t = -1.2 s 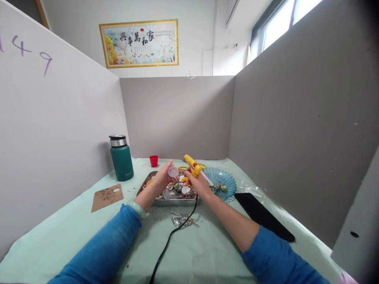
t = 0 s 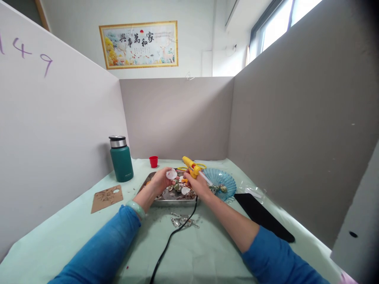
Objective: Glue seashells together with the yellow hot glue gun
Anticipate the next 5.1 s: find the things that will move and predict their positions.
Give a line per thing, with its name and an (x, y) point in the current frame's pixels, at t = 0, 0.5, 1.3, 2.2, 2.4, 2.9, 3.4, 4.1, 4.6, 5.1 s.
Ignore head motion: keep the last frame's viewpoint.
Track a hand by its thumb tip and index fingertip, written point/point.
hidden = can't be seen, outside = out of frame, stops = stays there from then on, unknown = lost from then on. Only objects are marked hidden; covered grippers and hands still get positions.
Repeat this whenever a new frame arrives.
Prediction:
yellow hot glue gun: (192, 166) (192, 167) (189, 169) (184, 173) (183, 173) (183, 174) (190, 169) (190, 168) (186, 170) (190, 167)
white and pink scallop shell: (172, 174) (165, 172) (156, 171) (163, 169) (164, 169) (164, 171) (163, 172) (170, 176) (167, 174) (173, 175)
left hand: (173, 169)/(174, 170) (167, 167)/(166, 167) (158, 166)/(158, 165) (167, 169)/(166, 166) (167, 171)/(167, 167) (171, 170)/(167, 170) (166, 168)/(166, 169) (173, 176)/(173, 174) (173, 170)/(170, 173) (178, 173)/(177, 173)
right hand: (184, 174)/(185, 172) (185, 174)/(186, 173) (183, 178)/(183, 177) (179, 184)/(180, 184) (180, 184)/(179, 184) (180, 184)/(179, 184) (183, 178)/(183, 177) (184, 177)/(185, 175) (182, 180)/(182, 179) (184, 176)/(185, 174)

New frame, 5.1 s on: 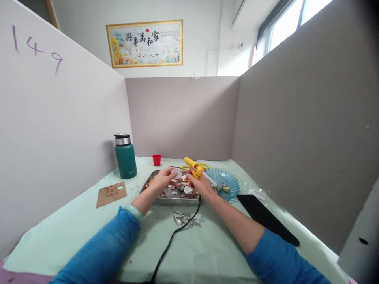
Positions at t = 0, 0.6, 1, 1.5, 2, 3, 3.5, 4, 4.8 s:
white and pink scallop shell: (176, 174) (180, 178) (178, 177) (179, 177) (179, 178) (180, 179) (180, 176) (184, 176) (181, 182)
left hand: (181, 172)/(180, 172) (184, 175)/(184, 174) (182, 173)/(180, 175) (183, 174)/(181, 175) (182, 174)/(179, 176) (183, 174)/(180, 176) (183, 176)/(180, 173) (186, 179)/(182, 174) (182, 175)/(179, 177)

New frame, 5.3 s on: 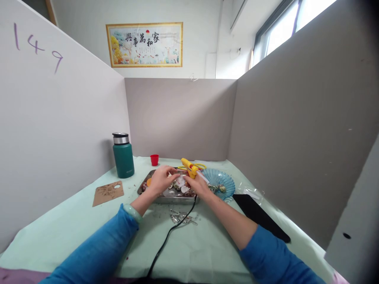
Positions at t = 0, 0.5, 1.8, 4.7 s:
white and pink scallop shell: (181, 181) (177, 181) (177, 172) hidden

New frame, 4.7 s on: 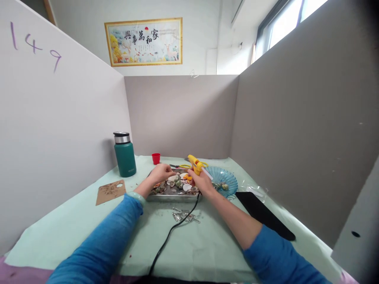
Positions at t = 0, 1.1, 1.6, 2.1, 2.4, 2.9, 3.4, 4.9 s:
pale orange scallop shell: hidden hidden (159, 178) (159, 178) (165, 171) (167, 174) (168, 179) (168, 179)
bright orange scallop shell: (152, 182) (152, 182) (152, 182) (152, 182) (160, 177) (168, 180) (172, 189) (172, 189)
left hand: (174, 173)/(171, 176) (173, 177)/(173, 177) (162, 170)/(160, 175) (154, 180)/(155, 178) (160, 173)/(160, 172) (164, 170)/(165, 170) (155, 183)/(156, 180) unknown

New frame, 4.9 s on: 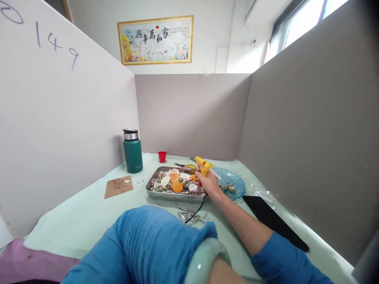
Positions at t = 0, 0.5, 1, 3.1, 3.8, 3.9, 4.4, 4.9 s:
yellow hot glue gun: (203, 165) (204, 166) (204, 165) (203, 166) (194, 160) (192, 162) (191, 168) hidden
right hand: (197, 173)/(197, 172) (198, 173)/(197, 171) (197, 173)/(198, 171) (197, 174)/(197, 172) (186, 168)/(187, 167) (184, 171)/(186, 168) (189, 177)/(190, 174) unknown

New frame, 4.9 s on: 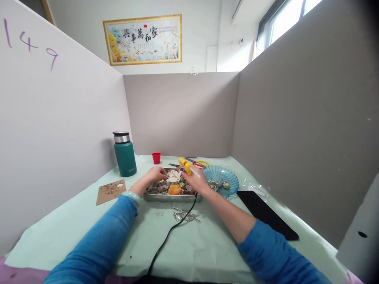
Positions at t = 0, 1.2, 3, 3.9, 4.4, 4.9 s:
yellow hot glue gun: hidden hidden (188, 163) (187, 162) (188, 163) (183, 169)
left hand: (167, 179)/(166, 179) (177, 176)/(177, 176) (175, 170)/(176, 171) (179, 173)/(177, 175) (161, 181)/(163, 180) (157, 193)/(160, 186)

